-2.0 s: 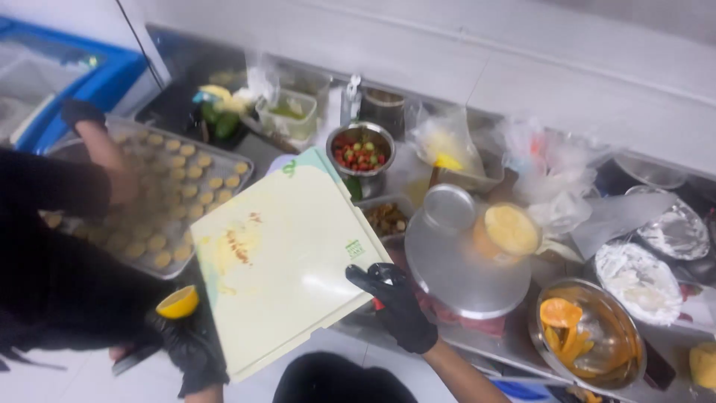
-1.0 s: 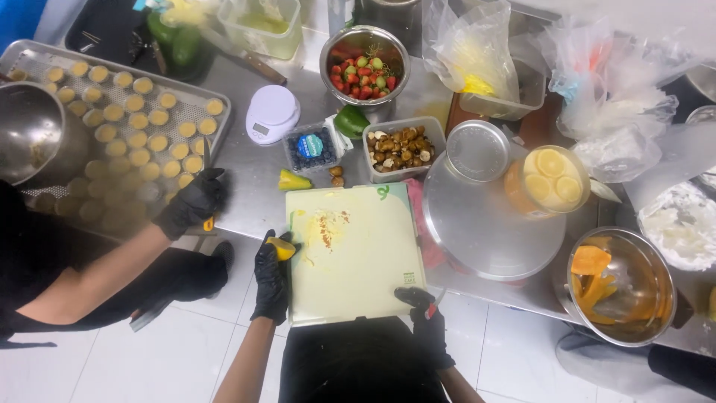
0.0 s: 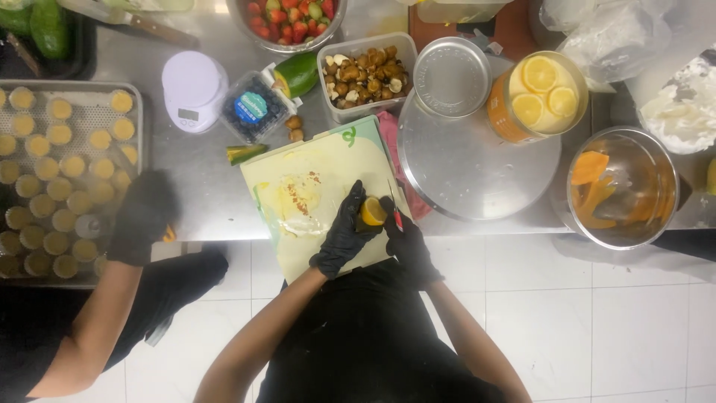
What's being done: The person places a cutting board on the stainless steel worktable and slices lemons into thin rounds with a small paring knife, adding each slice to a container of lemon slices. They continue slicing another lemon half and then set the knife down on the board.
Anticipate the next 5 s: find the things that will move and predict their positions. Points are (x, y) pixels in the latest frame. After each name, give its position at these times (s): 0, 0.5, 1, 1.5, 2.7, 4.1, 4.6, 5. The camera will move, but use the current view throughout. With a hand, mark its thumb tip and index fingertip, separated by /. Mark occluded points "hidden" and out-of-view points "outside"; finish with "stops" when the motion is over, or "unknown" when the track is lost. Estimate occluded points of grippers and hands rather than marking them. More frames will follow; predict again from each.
red-handled paring knife: (397, 216) (400, 203) (397, 209) (398, 202) (390, 207) (386, 193) stops
lemon half: (373, 212) (377, 186) (379, 180) (382, 181) (376, 171) stops
left hand: (379, 223)/(358, 182) (388, 201)/(372, 162) (389, 196)/(377, 162) (377, 187)/(369, 159) (385, 183)/(373, 152) (383, 177)/(371, 150) stops
right hand: (383, 214)/(390, 211) (402, 220)/(397, 205) (397, 219)/(397, 214) (394, 217)/(397, 209) (385, 220)/(388, 212) (382, 199)/(383, 201) stops

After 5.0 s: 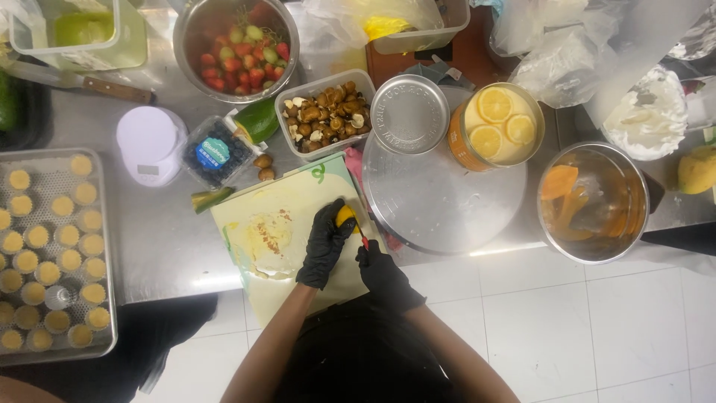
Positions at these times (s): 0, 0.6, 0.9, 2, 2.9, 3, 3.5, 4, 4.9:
left hand: (353, 223)/(337, 199) (354, 221)/(338, 201) (356, 220)/(340, 201) (362, 215)/(342, 196) (357, 196)/(341, 195) (356, 200)/(339, 196) (364, 219)/(343, 187) (357, 214)/(338, 193) (349, 203)/(332, 193)
right hand: (360, 246)/(363, 249) (358, 256)/(364, 248) (358, 253)/(364, 252) (355, 251)/(361, 251) (352, 240)/(361, 229) (352, 240)/(360, 233) (358, 242)/(364, 239) (362, 252)/(367, 250) (353, 242)/(360, 240)

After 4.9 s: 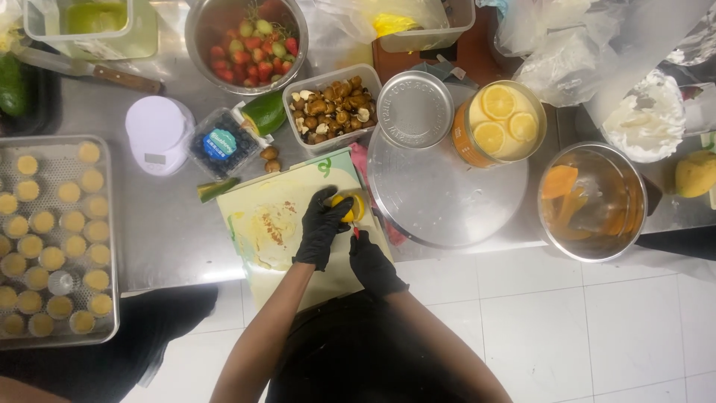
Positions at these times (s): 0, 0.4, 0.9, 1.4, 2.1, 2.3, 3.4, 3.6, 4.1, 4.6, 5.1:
red-handled paring knife: (356, 232) (358, 239) (363, 247) (372, 222) (366, 234) (376, 246) (348, 253) (348, 254) (353, 260) (326, 286) (272, 303)
lemon half: (343, 207) (341, 207) (336, 211) (320, 232) (295, 192) (311, 158) (297, 126) stops
thin lemon slice: (357, 207) (357, 207) (357, 207) (350, 228) (349, 248) (357, 254) (319, 211) (321, 213) (326, 219) (261, 256) (180, 301)
left hand: (351, 197)/(334, 188) (348, 193)/(334, 193) (340, 199)/(333, 196) (315, 229)/(316, 211) (292, 197)/(288, 173) (306, 161)/(305, 141) (291, 194)/(317, 181) (295, 202)/(316, 181) (319, 230)/(306, 203) (217, 252)/(252, 222) (128, 319)/(157, 275)
right hand: (353, 239)/(360, 237) (355, 247)/(362, 245) (365, 267)/(363, 253) (354, 223)/(362, 235) (351, 246)/(355, 253) (361, 263)/(364, 256) (360, 271)/(353, 243) (360, 276)/(350, 247) (361, 286)/(357, 255) (349, 321)/(330, 287) (293, 326)/(269, 294)

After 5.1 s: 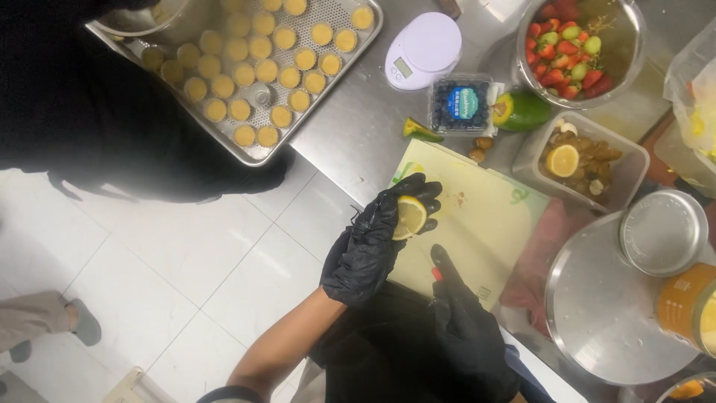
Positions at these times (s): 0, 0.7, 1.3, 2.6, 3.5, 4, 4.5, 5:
red-handled paring knife: (435, 271) (456, 277) (460, 303) (473, 303) (466, 298) (463, 305) (479, 296) (473, 294)
thin lemon slice: (408, 217) (447, 223) (451, 245) (466, 243) (478, 251) (465, 257) (497, 250) (492, 242)
left hand: (390, 203)/(422, 186) (435, 201)/(458, 192) (452, 203)/(459, 231) (470, 210)/(493, 204) (499, 233)/(529, 214) (489, 217)/(510, 232) (506, 221)/(520, 236) (495, 210)/(513, 226)
right hand: (439, 303)/(440, 263) (456, 317)/(461, 272) (469, 338)/(465, 291) (466, 329)/(478, 291) (474, 326)/(469, 299) (483, 323)/(463, 311) (484, 331)/(472, 302) (477, 328)/(473, 302)

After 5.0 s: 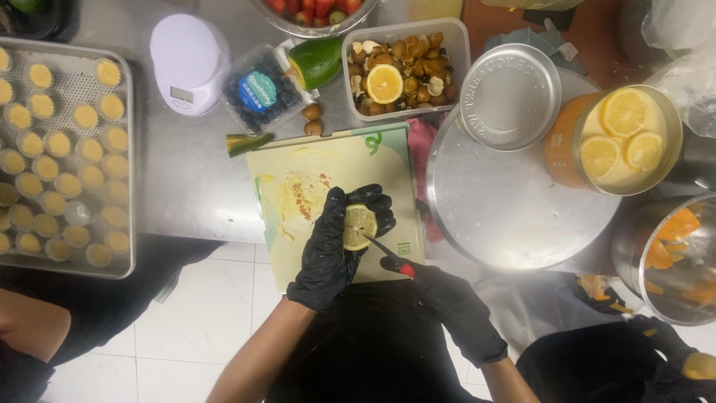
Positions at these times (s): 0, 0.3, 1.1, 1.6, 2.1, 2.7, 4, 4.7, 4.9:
red-handled paring knife: (401, 265) (399, 265) (401, 261) (407, 244) (405, 246) (425, 249) (419, 242) (404, 255) (394, 252)
thin lemon slice: (358, 227) (347, 223) (344, 219) (354, 223) (362, 223) (366, 250) (362, 232) (346, 221) (343, 217)
left hand: (336, 198)/(376, 193) (321, 191)/(363, 184) (321, 189)/(361, 183) (347, 204)/(378, 193) (361, 212)/(386, 194) (370, 229)/(381, 234) (350, 193)/(389, 203) (326, 184)/(365, 189) (317, 185)/(361, 187)
right hand: (419, 297)/(405, 272) (415, 291)/(405, 263) (416, 280)/(406, 249) (417, 262)/(408, 236) (423, 270)/(412, 227) (460, 265)/(425, 246) (436, 248)/(432, 247) (415, 257)/(408, 240) (411, 267)/(398, 240)

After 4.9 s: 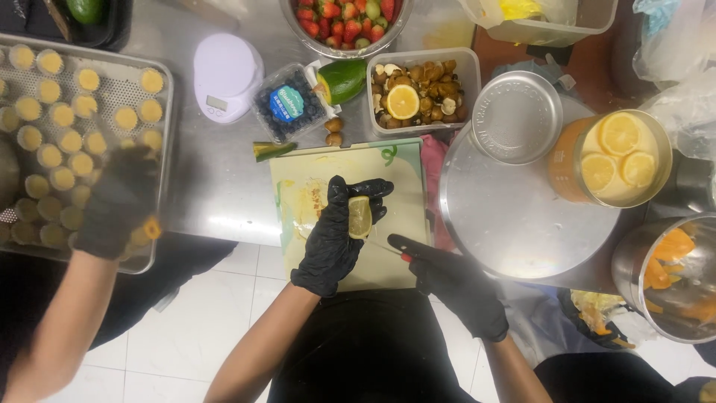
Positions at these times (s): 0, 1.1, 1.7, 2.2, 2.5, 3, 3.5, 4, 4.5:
red-handled paring knife: (403, 256) (389, 264) (391, 264) (393, 267) (406, 262) (393, 271) (394, 269) (404, 257) (411, 241)
thin lemon slice: (359, 217) (361, 219) (365, 217) (368, 215) (371, 217) (377, 216) (379, 219) (377, 220) (361, 217)
left hand: (337, 185)/(377, 189) (329, 196)/(366, 189) (332, 197)/(371, 187) (334, 195)/(371, 183) (338, 197)/(374, 185) (345, 197)/(381, 185) (351, 198)/(383, 187) (345, 195)/(387, 184) (363, 210)/(367, 181)
right hand: (419, 272)/(406, 246) (397, 283)/(401, 240) (401, 291)/(396, 249) (399, 293)/(398, 254) (408, 287)/(409, 253) (401, 293)/(400, 268) (401, 290)/(396, 250) (410, 281)/(406, 260) (417, 266)/(408, 249)

